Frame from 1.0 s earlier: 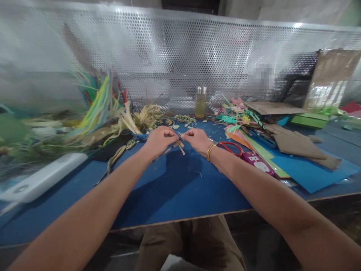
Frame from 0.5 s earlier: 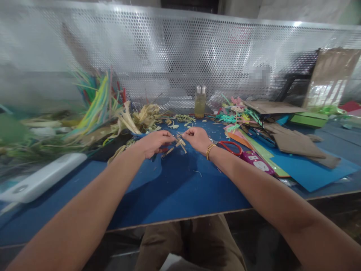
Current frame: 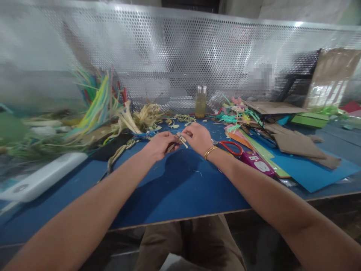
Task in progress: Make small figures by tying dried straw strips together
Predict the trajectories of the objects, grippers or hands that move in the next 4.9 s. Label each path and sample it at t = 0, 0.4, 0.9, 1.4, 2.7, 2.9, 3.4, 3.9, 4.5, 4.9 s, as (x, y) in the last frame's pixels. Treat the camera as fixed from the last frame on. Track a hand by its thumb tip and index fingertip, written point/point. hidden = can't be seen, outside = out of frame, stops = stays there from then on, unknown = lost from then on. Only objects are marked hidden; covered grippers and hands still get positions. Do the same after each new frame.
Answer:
small knotted straw figure: (180, 140) (178, 136) (176, 135) (175, 138) (179, 148) stops
left hand: (180, 140)/(173, 140) (174, 138)/(167, 135) (175, 139)/(167, 135) (178, 140)/(173, 139) (179, 142)/(175, 146) (184, 144)/(178, 148) (185, 147)/(182, 144) (187, 145)/(182, 145) (186, 144)/(178, 144) (183, 146)/(176, 143)
right hand: (182, 134)/(183, 136) (186, 132)/(186, 124) (188, 129)/(191, 131) (191, 128)/(193, 129) (191, 130)/(190, 128) (191, 131)/(190, 129) (189, 136)/(187, 130) (186, 137)/(186, 134) (185, 140)/(186, 141) (183, 146)/(184, 144)

